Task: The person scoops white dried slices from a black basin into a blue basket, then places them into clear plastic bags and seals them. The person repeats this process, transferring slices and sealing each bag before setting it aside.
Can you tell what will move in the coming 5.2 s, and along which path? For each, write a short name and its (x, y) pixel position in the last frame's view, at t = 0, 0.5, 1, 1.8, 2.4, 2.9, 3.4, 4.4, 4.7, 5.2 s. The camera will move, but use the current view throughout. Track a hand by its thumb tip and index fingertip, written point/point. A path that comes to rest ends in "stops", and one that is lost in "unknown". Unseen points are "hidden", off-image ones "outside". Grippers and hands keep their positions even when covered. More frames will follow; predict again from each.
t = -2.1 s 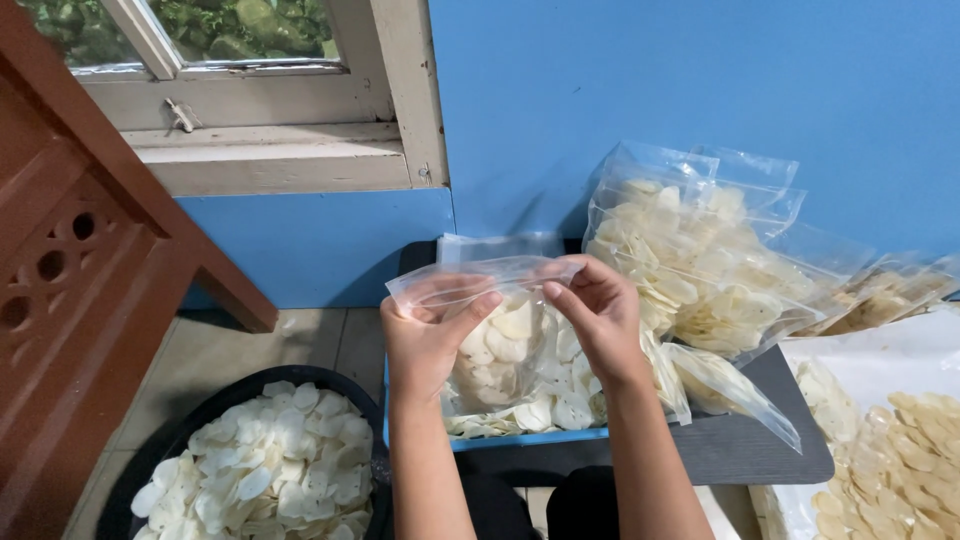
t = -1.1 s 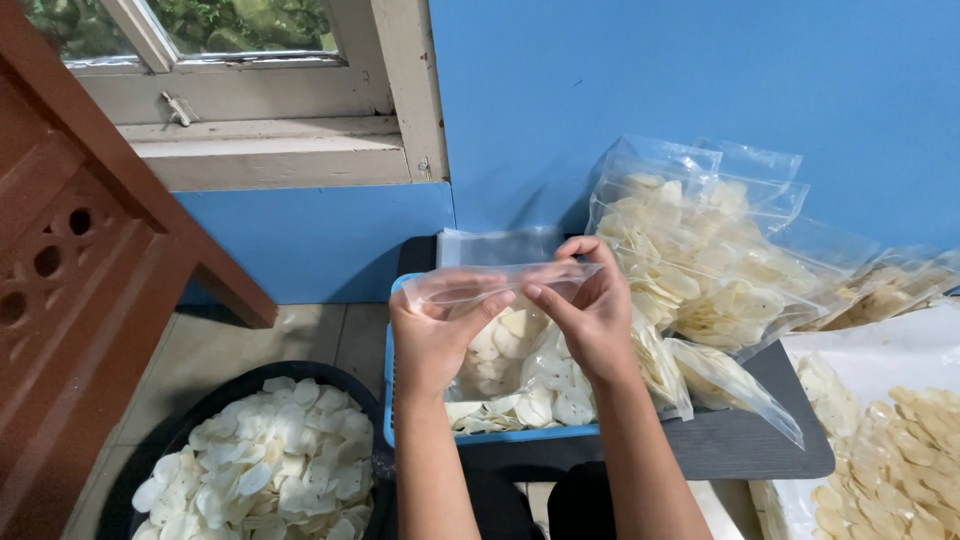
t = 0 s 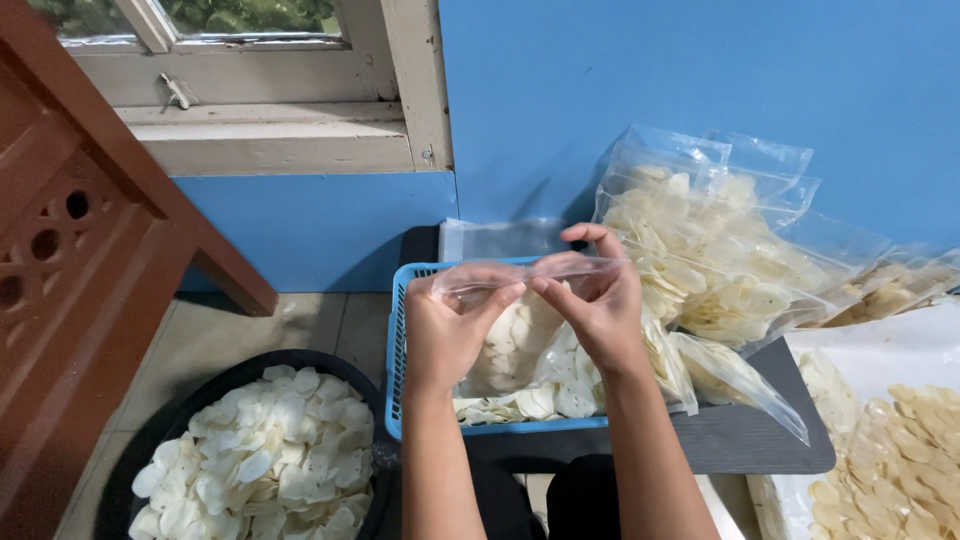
clear zip bag filled with white slices: (513, 333) (521, 322) (521, 321) (521, 315) (522, 312) (519, 313) (520, 313) (504, 318) (520, 334) (540, 268)
left hand: (529, 288)/(522, 280) (537, 302)/(517, 275) (528, 282)/(520, 276) (501, 271)/(494, 265) (488, 251)/(498, 258) (517, 256)/(474, 270) (517, 264)/(470, 256) (435, 240)/(471, 268) (440, 239)/(464, 249) (425, 260)/(396, 260)
right hand: (530, 285)/(564, 238) (535, 279)/(583, 243) (542, 279)/(591, 239) (554, 269)/(605, 234) (559, 264)/(606, 236) (560, 263)/(594, 241) (579, 254)/(592, 251) (553, 245)/(520, 279) (592, 236)/(544, 255) (561, 268)/(584, 242)

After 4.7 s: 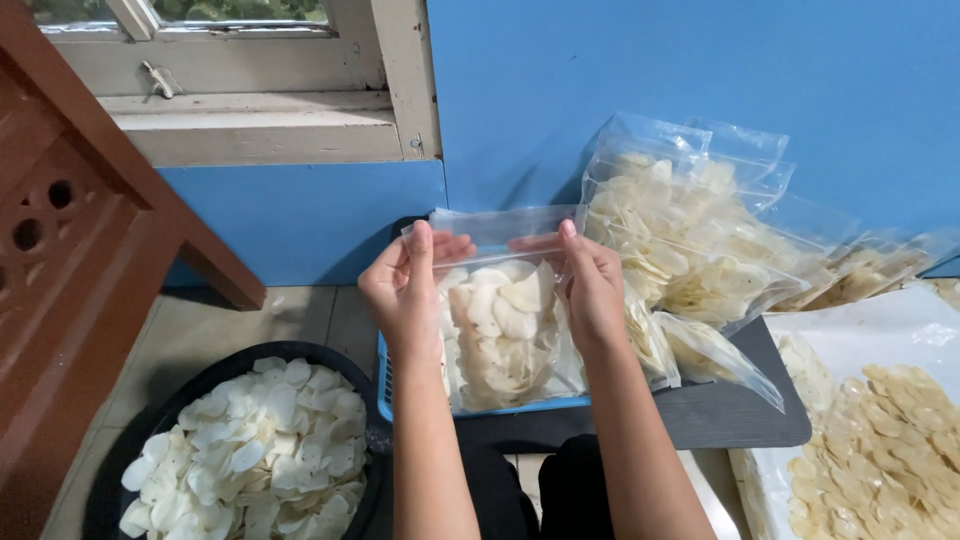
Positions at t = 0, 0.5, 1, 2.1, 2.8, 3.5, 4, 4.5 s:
clear zip bag filled with white slices: (502, 318) (522, 254) (583, 236) (563, 249) (515, 297) (445, 297) outside (824, 334)
left hand: (420, 225)/(445, 235) (406, 247)/(377, 249) (488, 298)/(495, 311) (477, 290)/(492, 305) (435, 285)/(469, 277) (397, 324)/(409, 315) (391, 416)/(410, 411) unknown
right hand: (571, 219)/(524, 239) (542, 253)/(564, 227) (602, 262)/(618, 247) (657, 240)/(630, 234) (526, 288)/(508, 282) (523, 370)/(516, 309) (885, 438)/(858, 444) (783, 380)/(820, 361)

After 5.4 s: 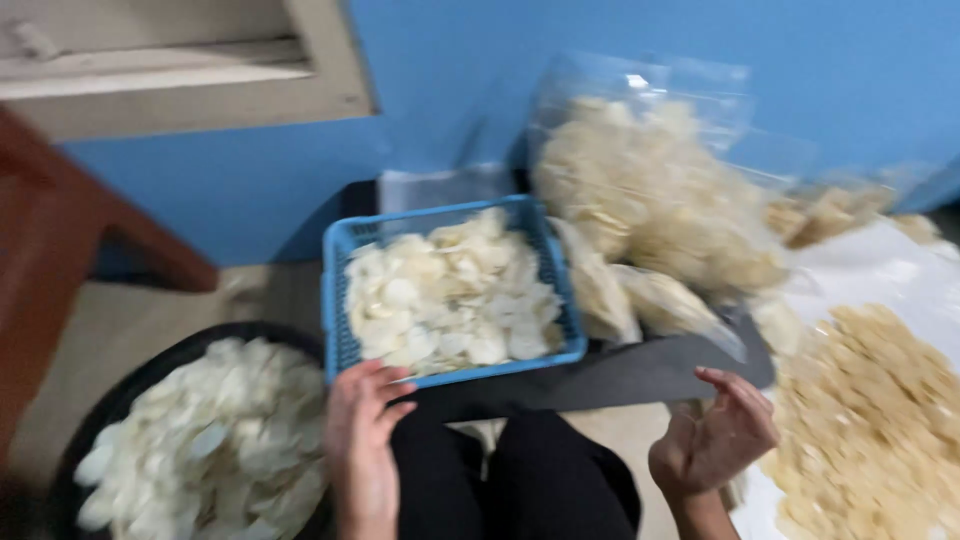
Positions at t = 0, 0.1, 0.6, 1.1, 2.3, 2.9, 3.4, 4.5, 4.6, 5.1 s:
empty clear zip bag: hidden hidden (457, 174) (440, 175) (409, 180) (370, 214) (449, 196) (450, 207) (448, 207) (358, 200)
left hand: (363, 391)/(374, 367) (387, 381)/(403, 359) (455, 417)/(449, 391) (444, 411)/(442, 395) (384, 266)/(341, 228) (368, 253)/(352, 224) (470, 271)/(459, 222) (497, 265)/(538, 236) (505, 261)/(541, 240) (452, 205)/(292, 168)
right hand: (685, 412)/(727, 381) (607, 349)/(620, 319) (487, 192)/(514, 172) (500, 152)/(502, 151) (384, 261)/(392, 254) (396, 267)/(358, 239) (439, 206)/(416, 162) (430, 199)/(394, 166) (424, 208)/(393, 183) (527, 133)/(497, 110)

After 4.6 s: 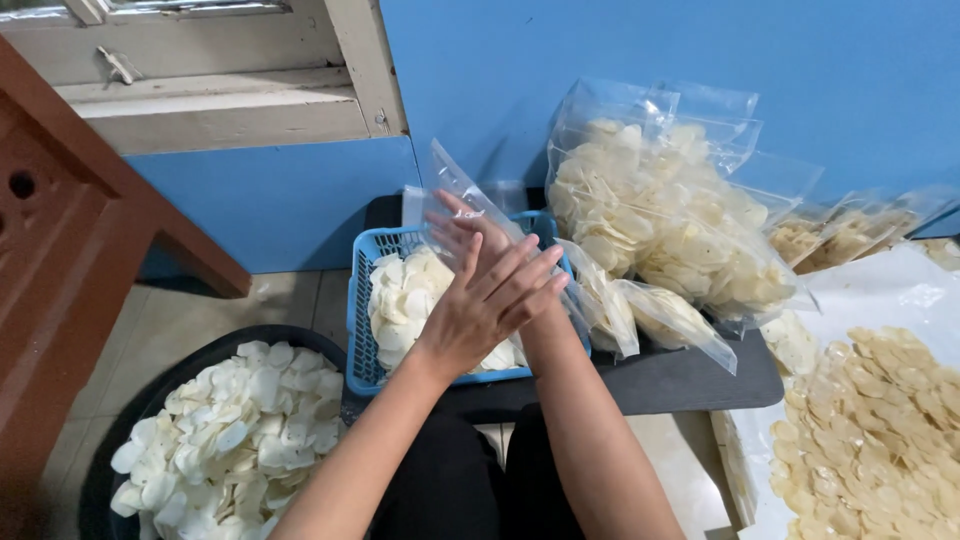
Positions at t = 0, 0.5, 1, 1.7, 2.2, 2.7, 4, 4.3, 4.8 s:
empty clear zip bag: (483, 237) (406, 224) (395, 273) (453, 265) (480, 261) stops
handful of white dried slices: hidden hidden hidden hidden hidden hidden hidden (251, 513) (293, 509)
left hand: (529, 289)/(564, 273) (487, 236)/(355, 194) (458, 274)/(339, 234) (485, 265)/(366, 236) (376, 394)/(314, 384) outside outside (181, 539)/outside (224, 504)/outside
right hand: (463, 237)/(437, 212) (559, 181)/(535, 160) (470, 274)/(468, 246) (515, 244)/(503, 229) (513, 272)/(542, 259) (540, 220)/(537, 186) (248, 523)/(235, 495) (263, 438)/(283, 426) (281, 457)/(336, 450)

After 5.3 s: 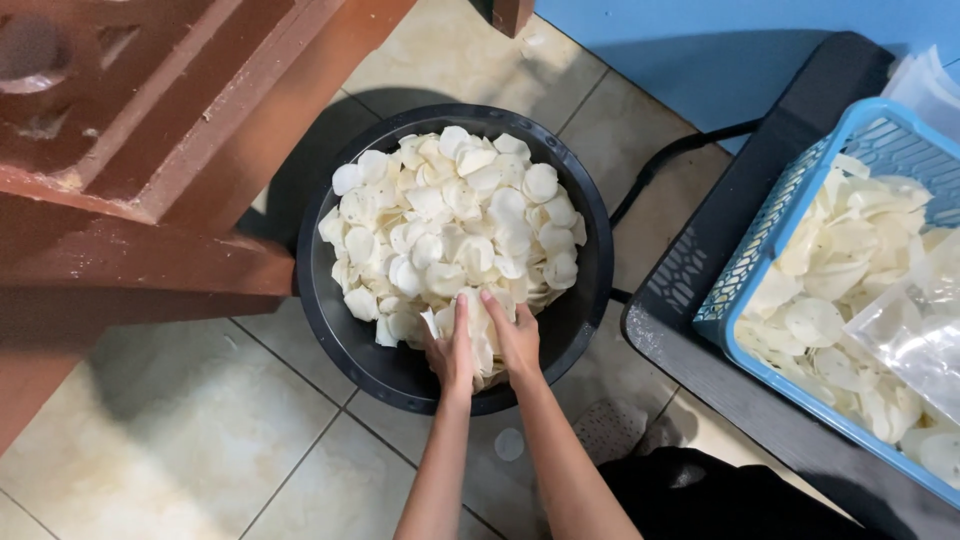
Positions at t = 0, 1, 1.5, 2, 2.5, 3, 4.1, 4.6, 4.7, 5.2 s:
handful of white dried slices: (480, 333) (626, 247) outside outside outside hidden hidden hidden hidden hidden
left hand: (465, 286)/(425, 304) (662, 211)/(577, 160) outside outside/(914, 133) (520, 220)/(521, 197) (467, 183)/(426, 144) (423, 276)/(385, 310) (447, 271)/(428, 299) (456, 270)/(428, 295) (477, 277)/(439, 283)
right hand: (479, 290)/(501, 294) (720, 185)/(670, 201) outside outside (816, 233)/(845, 200) (541, 278)/(560, 284) (527, 254)/(531, 272) (498, 261)/(513, 261) (489, 268)/(510, 261) (480, 266)/(494, 262)

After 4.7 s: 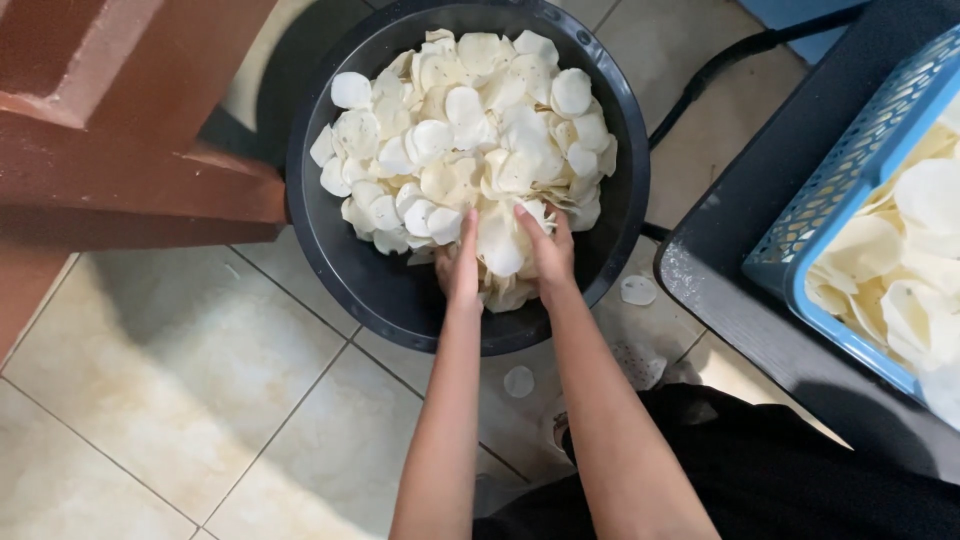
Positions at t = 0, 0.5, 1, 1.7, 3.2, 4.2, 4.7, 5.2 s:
handful of white dried slices: (506, 245) (512, 230) (518, 189) outside outside hidden hidden hidden
left hand: (480, 204)/(451, 231) (502, 213)/(462, 219) (535, 195)/(468, 166) outside outside unknown
right hand: (518, 206)/(543, 202) (507, 202)/(524, 200) (550, 171)/(541, 178) outside outside outside unknown

